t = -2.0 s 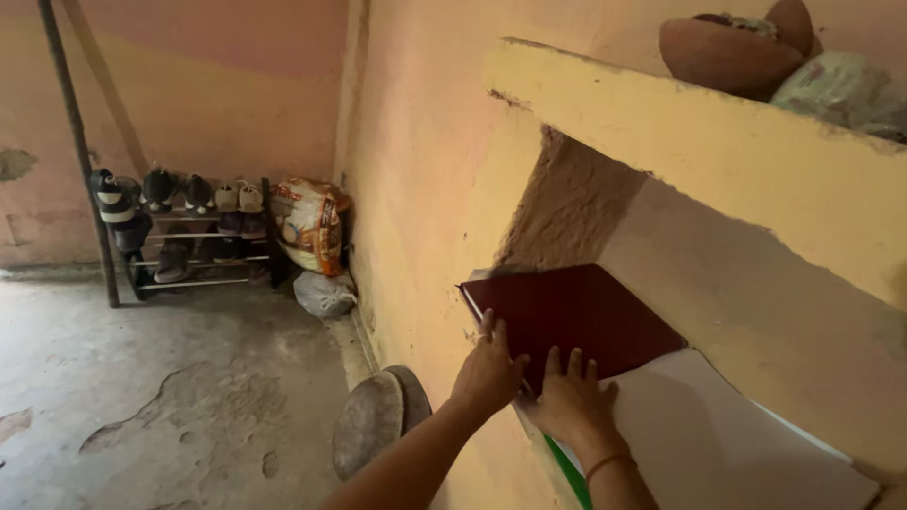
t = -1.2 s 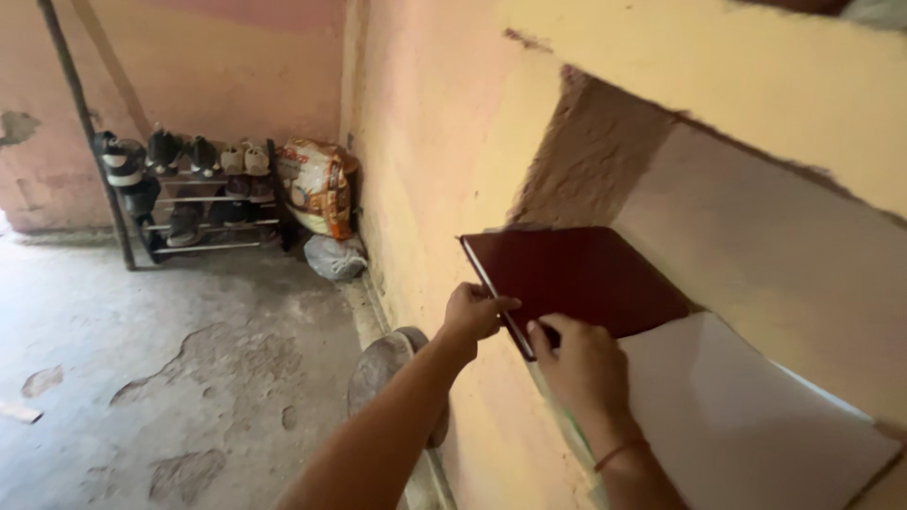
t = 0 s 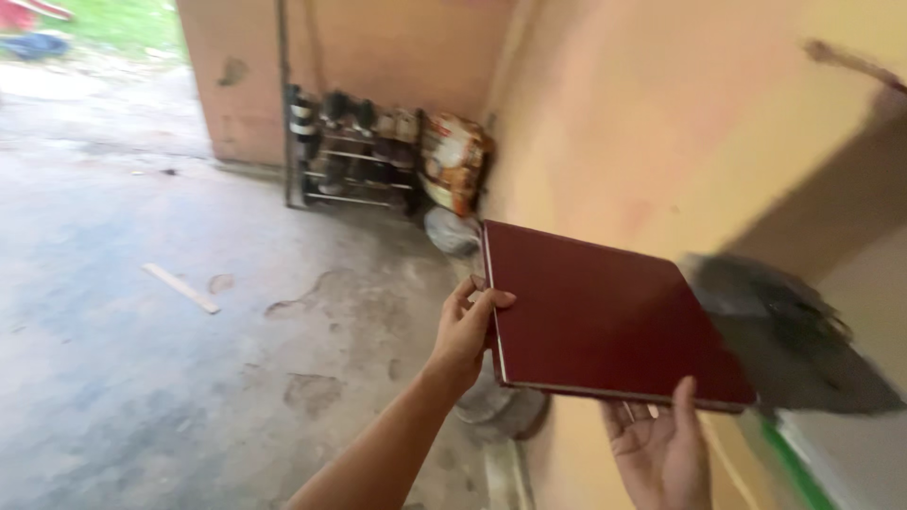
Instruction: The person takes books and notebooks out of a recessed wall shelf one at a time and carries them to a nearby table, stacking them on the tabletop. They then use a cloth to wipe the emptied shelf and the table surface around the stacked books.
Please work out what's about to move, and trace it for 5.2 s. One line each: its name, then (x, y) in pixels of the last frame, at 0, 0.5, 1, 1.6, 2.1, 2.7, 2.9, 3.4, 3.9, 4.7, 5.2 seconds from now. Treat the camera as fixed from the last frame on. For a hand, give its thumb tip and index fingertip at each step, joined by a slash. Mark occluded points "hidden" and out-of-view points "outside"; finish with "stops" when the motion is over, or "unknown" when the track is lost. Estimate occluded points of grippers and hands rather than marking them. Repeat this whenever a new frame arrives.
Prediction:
maroon hardcover book: (602, 312) (250, 223) outside outside outside hidden hidden hidden hidden hidden hidden
left hand: (504, 299)/(497, 297) (103, 255)/(152, 239) outside outside outside unknown
right hand: (692, 382)/(650, 363) (364, 242)/(368, 230) (45, 202)/(44, 207) outside outside outside outside outside outside outside outside

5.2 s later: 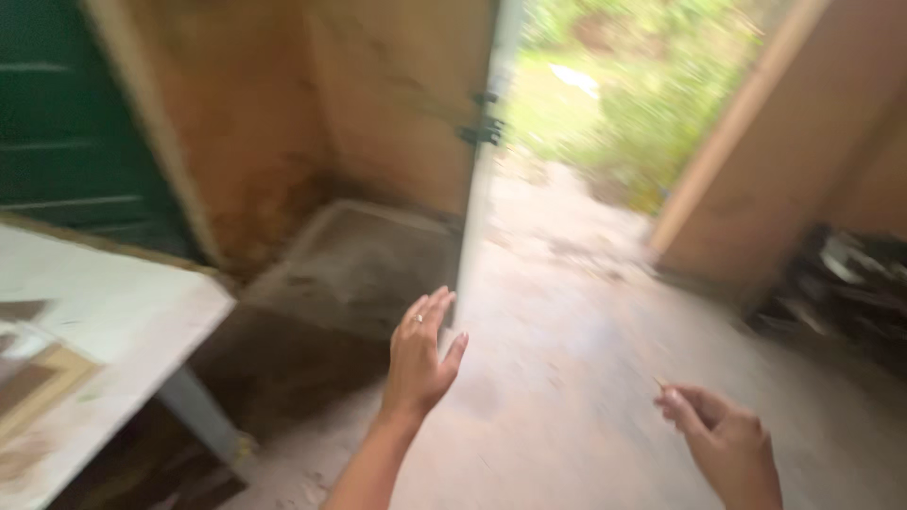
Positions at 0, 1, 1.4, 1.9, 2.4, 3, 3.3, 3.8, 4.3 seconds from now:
left hand: (465, 334)/(449, 293) outside outside unknown
right hand: (673, 393)/(669, 389) outside unknown

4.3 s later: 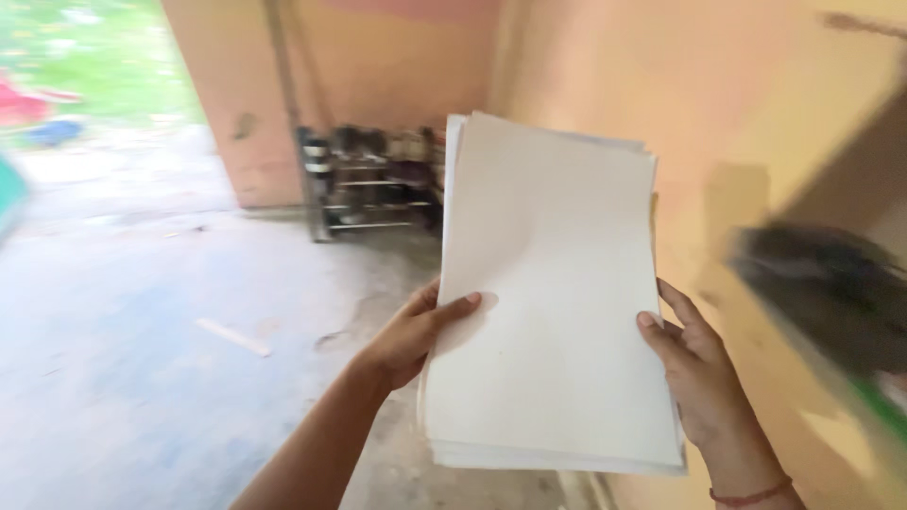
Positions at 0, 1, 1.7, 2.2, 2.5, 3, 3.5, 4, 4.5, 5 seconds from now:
stack of white paper sheets: (550, 295) outside outside outside hidden hidden hidden hidden hidden hidden
left hand: (475, 299)/(486, 284) outside outside unknown
right hand: (642, 315)/(641, 283) outside outside outside outside unknown

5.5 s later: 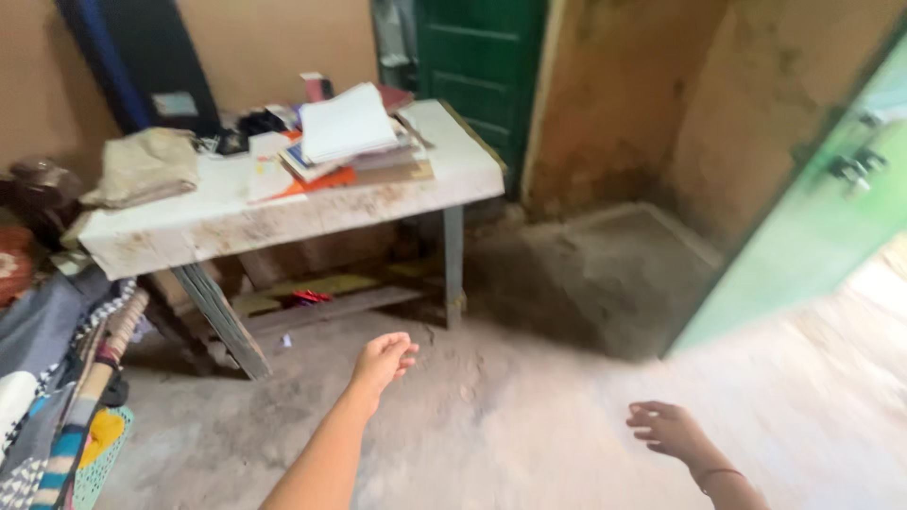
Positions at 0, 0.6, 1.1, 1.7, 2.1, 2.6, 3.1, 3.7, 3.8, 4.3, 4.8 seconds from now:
left hand: (406, 346)/(411, 344) outside outside unknown
right hand: (635, 412)/(628, 408) outside unknown

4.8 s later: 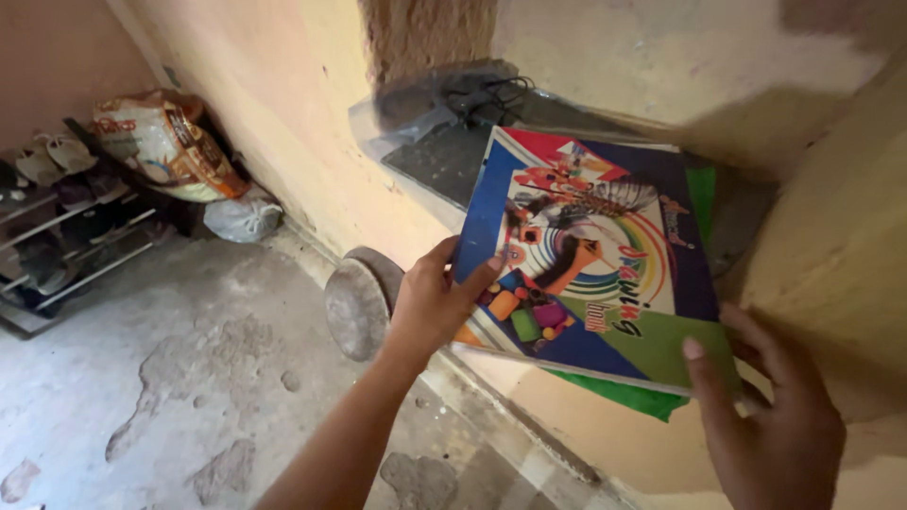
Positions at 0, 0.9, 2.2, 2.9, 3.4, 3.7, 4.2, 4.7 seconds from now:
colourful drawing book: (588, 258) (278, 257) hidden hidden hidden hidden hidden hidden
left hand: (500, 261)/(481, 254) (118, 324)/(95, 260) unknown
right hand: (697, 348)/(731, 312) (428, 278)/(417, 249) unknown

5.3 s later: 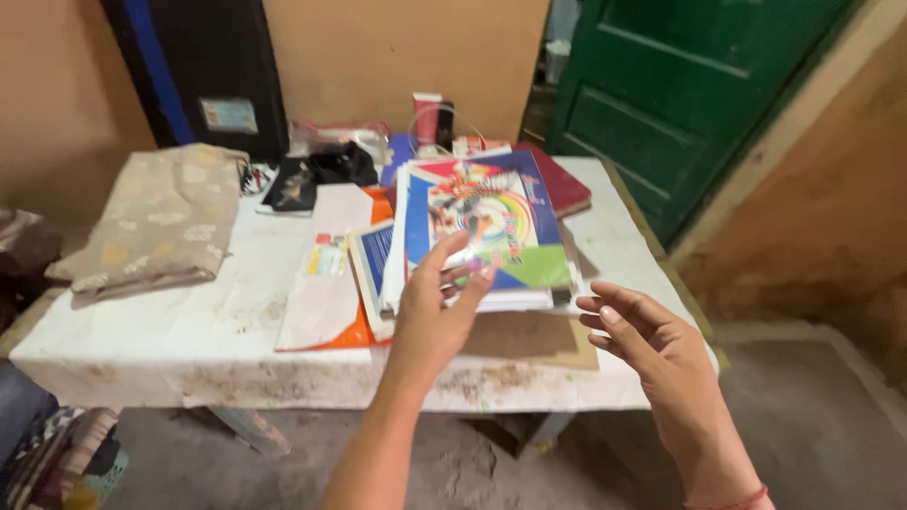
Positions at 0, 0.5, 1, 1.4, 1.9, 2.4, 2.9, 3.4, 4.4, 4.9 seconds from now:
left hand: (489, 271)/(465, 232) (744, 508)/(645, 354) outside unknown
right hand: (609, 313)/(593, 289) (742, 503)/(731, 425) outside unknown

